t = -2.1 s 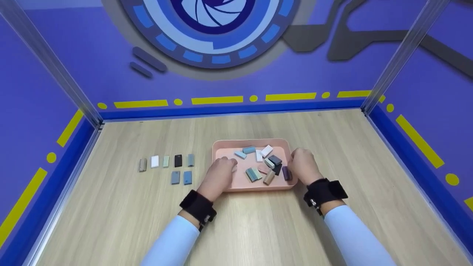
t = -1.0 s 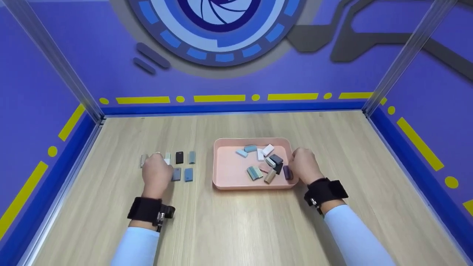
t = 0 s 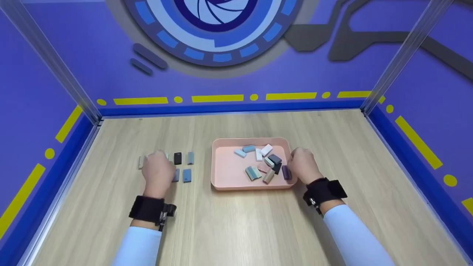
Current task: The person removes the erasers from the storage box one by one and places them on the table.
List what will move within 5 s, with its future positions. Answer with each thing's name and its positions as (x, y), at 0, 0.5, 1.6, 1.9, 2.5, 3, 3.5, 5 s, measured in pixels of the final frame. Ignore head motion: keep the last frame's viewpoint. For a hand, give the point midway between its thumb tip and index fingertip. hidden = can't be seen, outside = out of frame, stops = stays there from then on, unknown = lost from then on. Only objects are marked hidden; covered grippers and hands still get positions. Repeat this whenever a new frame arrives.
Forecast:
light blue eraser: (239, 153) (239, 153) hidden hidden (225, 157) (187, 147) hidden (155, 172)
left hand: (171, 164) (231, 145) (246, 163) (242, 165) (232, 158) (191, 147) (159, 168) (228, 141)

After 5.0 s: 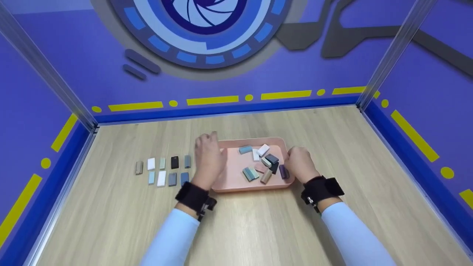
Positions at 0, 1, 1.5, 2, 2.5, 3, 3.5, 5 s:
teal blue eraser: (245, 149) hidden hidden hidden (227, 153) (168, 149) (140, 174) (140, 179)
left hand: (224, 143) (253, 154) (245, 157) (240, 163) (230, 155) (173, 149) (143, 175) (209, 156)
right hand: (292, 164) (291, 164) (292, 164) (292, 163) (292, 163) (291, 163) (292, 164) (280, 147)

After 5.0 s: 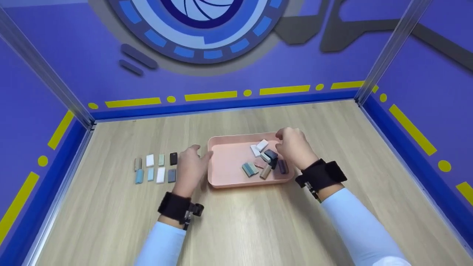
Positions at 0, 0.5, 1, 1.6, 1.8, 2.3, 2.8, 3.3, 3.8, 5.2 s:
dark grey eraser: (271, 154) (269, 154) (267, 152) (268, 149) (278, 138) (300, 140) (299, 142) (299, 143) hidden (301, 146)
left hand: (208, 152) (215, 158) (211, 160) stops
right hand: (279, 142) (276, 150) (272, 154) (269, 150) (276, 141) (301, 142) (301, 144) (301, 144) (286, 133) (265, 150)

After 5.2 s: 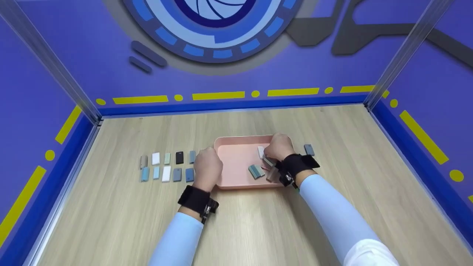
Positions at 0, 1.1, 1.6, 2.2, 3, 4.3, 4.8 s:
white eraser: hidden (297, 128) (322, 143) (318, 144) (320, 149) stops
right hand: (272, 153) (298, 130) (322, 145) (320, 148) (282, 132) (259, 156) (261, 158)

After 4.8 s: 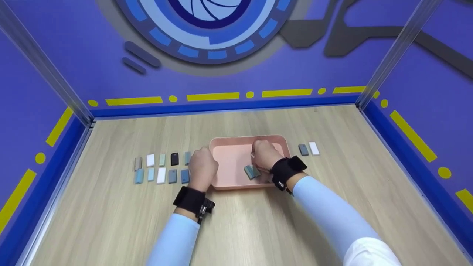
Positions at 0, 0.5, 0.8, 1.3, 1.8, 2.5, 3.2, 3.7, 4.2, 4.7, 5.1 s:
slim white eraser: hidden (254, 144) (272, 131) (317, 132) (324, 142) (323, 144) (324, 146) stops
right hand: (256, 158) (256, 147) (274, 134) (318, 134) (325, 144) (325, 147) (309, 137) (269, 153) (270, 170) (270, 170) (269, 165)

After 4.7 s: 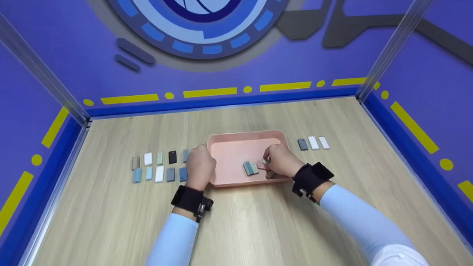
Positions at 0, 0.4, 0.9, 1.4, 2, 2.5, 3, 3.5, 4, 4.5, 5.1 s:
pale green eraser: (264, 161) (264, 157) (275, 141) (295, 127) (335, 129) (336, 139) (333, 141) (333, 142) stops
right hand: (268, 165) (268, 161) (275, 144) (296, 131) (334, 131) (336, 142) (334, 143) (321, 130) (268, 149) (261, 171) (262, 168)

